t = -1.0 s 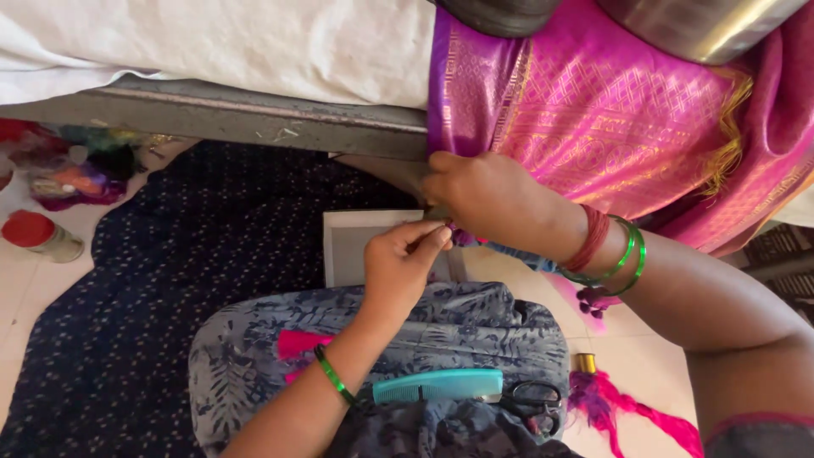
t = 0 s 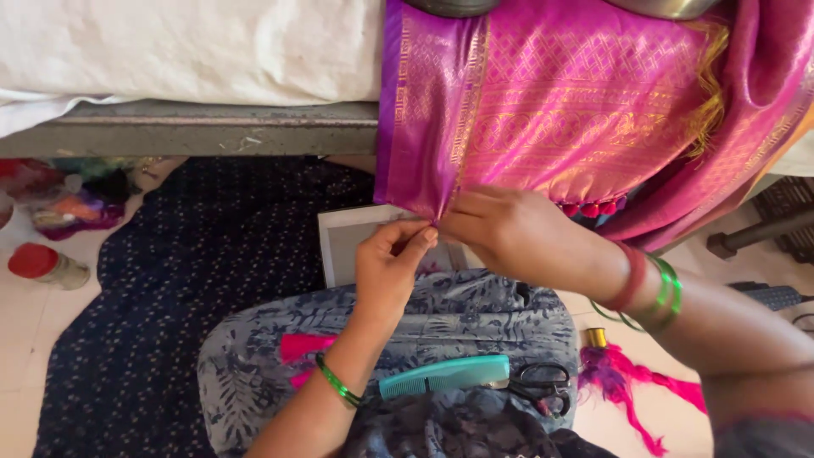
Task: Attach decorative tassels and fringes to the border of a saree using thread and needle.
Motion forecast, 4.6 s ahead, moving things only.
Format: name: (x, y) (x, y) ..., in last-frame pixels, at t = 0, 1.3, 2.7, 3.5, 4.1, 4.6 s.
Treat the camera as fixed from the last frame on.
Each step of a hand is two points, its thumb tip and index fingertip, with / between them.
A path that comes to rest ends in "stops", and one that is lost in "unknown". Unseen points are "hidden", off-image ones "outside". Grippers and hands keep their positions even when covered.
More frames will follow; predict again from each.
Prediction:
pink and gold silk saree: (566, 108) (562, 109) (557, 119) stops
left hand: (432, 233)/(432, 226) (434, 235)/(431, 231) (446, 222)/(435, 221) (450, 238)/(445, 236) (444, 234)/(440, 229) (435, 229)/(431, 228)
right hand: (463, 243)/(447, 229) (472, 238)/(446, 226) (455, 216)/(457, 223) (458, 220)/(464, 216) (469, 224)/(460, 212) (458, 228)/(448, 211)

